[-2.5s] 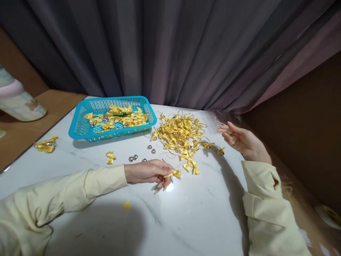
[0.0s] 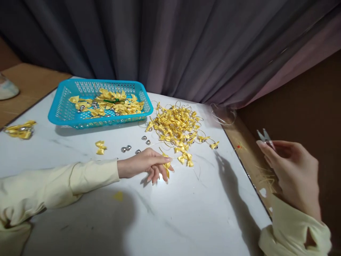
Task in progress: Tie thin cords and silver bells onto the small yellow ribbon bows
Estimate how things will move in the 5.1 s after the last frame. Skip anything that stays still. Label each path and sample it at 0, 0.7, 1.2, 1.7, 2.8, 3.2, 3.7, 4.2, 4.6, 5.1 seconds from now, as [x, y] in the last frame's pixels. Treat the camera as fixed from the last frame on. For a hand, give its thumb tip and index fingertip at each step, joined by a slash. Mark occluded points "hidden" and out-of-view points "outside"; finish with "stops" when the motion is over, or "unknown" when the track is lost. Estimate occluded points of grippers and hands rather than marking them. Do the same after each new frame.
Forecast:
pink and black thread snips: hidden [181, 173] [182, 171] [182, 171] [176, 169] [175, 168] [174, 169] [174, 169] [177, 168] [172, 169]

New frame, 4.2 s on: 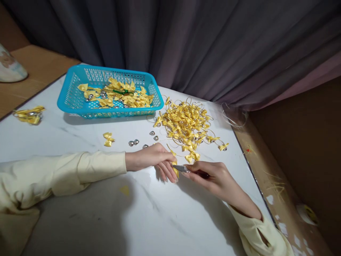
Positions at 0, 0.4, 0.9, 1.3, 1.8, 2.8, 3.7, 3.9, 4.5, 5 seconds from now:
yellow ribbon bow: [175, 169] [175, 168] [175, 168] [175, 169] [175, 167] [180, 172] [174, 197] [175, 194] [169, 194] [168, 194]
pink and black thread snips: [189, 171] [192, 169] [188, 170] [189, 169] [196, 169] [263, 160] [261, 164] stops
thin yellow cord with needle: hidden hidden hidden hidden hidden hidden [187, 182] [191, 175] [218, 169] [223, 169]
left hand: [178, 160]/[177, 176] [178, 159]/[176, 176] [178, 161]/[177, 175] [177, 160]/[177, 176] [180, 158]/[177, 175] [182, 175]/[184, 172] [174, 205]/[177, 199] [174, 200]/[176, 195] [180, 203]/[174, 205] [178, 200]/[173, 204]
right hand: [187, 173]/[190, 176] [189, 175]/[193, 175] [184, 174]/[187, 175] [188, 173]/[189, 175] [196, 173]/[198, 174] [263, 160]/[265, 164] [189, 176]/[185, 181] [203, 170]/[195, 160] [236, 149]/[231, 146] [238, 148]/[236, 141]

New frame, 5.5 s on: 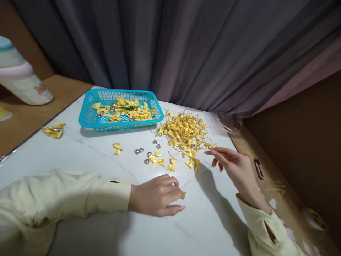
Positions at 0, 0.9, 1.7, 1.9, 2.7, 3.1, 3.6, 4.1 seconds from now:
yellow ribbon bow: [184, 193] hidden hidden hidden [183, 197] [177, 173] [188, 151] [181, 159]
small silver bell: [146, 161] [146, 161] [146, 161] [146, 161] [176, 143] [205, 126] [324, 110] outside
thin yellow cord with needle: [202, 152] hidden hidden hidden hidden [200, 136] [296, 127] outside
left hand: [183, 210]/[182, 202] [178, 213]/[175, 206] [177, 213]/[174, 208] [178, 212]/[174, 207] [178, 211]/[177, 205] [181, 177]/[182, 178] [197, 153]/[189, 148] [190, 157]/[180, 160]
right hand: [211, 151]/[210, 151] [158, 161]/[155, 166] [161, 159]/[156, 164] [158, 159]/[155, 164] [144, 157]/[145, 161] [209, 117]/[204, 126] unknown

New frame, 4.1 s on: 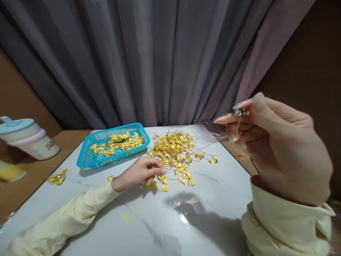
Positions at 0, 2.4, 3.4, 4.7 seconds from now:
yellow ribbon bow: [160, 175] [160, 154] [158, 157] [160, 160]
small silver bell: [238, 112] hidden [155, 174] [161, 176]
thin yellow cord with needle: [238, 124] [209, 137] [164, 159] [163, 163]
left hand: [166, 171]/[161, 177] [160, 154]/[159, 163] [159, 155]/[156, 169] [160, 159]/[161, 171]

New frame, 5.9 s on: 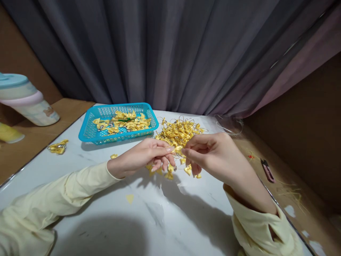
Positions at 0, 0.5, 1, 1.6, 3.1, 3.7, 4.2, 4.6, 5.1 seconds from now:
yellow ribbon bow: [176, 149] [171, 147] [168, 145] [169, 141] [169, 132] [173, 139] [174, 143] [174, 140] [177, 143]
small silver bell: [175, 169] [170, 164] [167, 165] [168, 161] hidden hidden [176, 158] [169, 161] [169, 151]
thin yellow cord with needle: [179, 154] [172, 153] [170, 151] [171, 146] hidden hidden hidden [170, 152] [178, 142]
left hand: [176, 148]/[174, 164] [173, 144]/[169, 157] [171, 142]/[167, 155] [171, 139]/[165, 153] [168, 132]/[164, 141] [170, 137]/[170, 147] [171, 142]/[168, 151] [171, 140]/[167, 150] [173, 143]/[168, 153]
right hand: [186, 153]/[186, 161] [182, 146]/[178, 155] [179, 144]/[174, 151] [179, 140]/[176, 145] [171, 139]/[168, 132] [171, 140]/[169, 149] [173, 139]/[168, 140] [175, 135]/[174, 136] [185, 131]/[183, 137]

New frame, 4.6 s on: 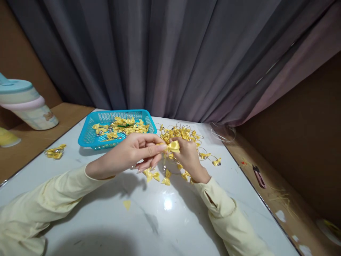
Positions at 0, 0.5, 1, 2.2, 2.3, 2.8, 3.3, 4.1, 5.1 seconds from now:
yellow ribbon bow: [170, 147] [172, 150] [171, 148] [169, 160] [170, 161] [170, 158] [167, 151] [167, 144] [170, 151]
small silver bell: [165, 167] [165, 158] [171, 156] hidden hidden hidden hidden [165, 152] [167, 158]
thin yellow cord with needle: [166, 159] [174, 149] [181, 141] [187, 140] [188, 140] hidden hidden hidden hidden
left hand: [167, 147]/[163, 157] [168, 150]/[164, 160] [168, 148]/[163, 159] [170, 161]/[165, 169] [170, 162]/[165, 171] [170, 156]/[162, 166] [165, 149]/[161, 159] [161, 145]/[162, 152] [166, 150]/[164, 159]
right hand: [171, 142]/[170, 143] [181, 138]/[179, 144] [185, 133]/[180, 138] [200, 135]/[196, 131] [201, 136]/[197, 132] [192, 136]/[187, 130] [184, 135]/[180, 129] [161, 157]/[172, 150] [173, 154]/[177, 160]

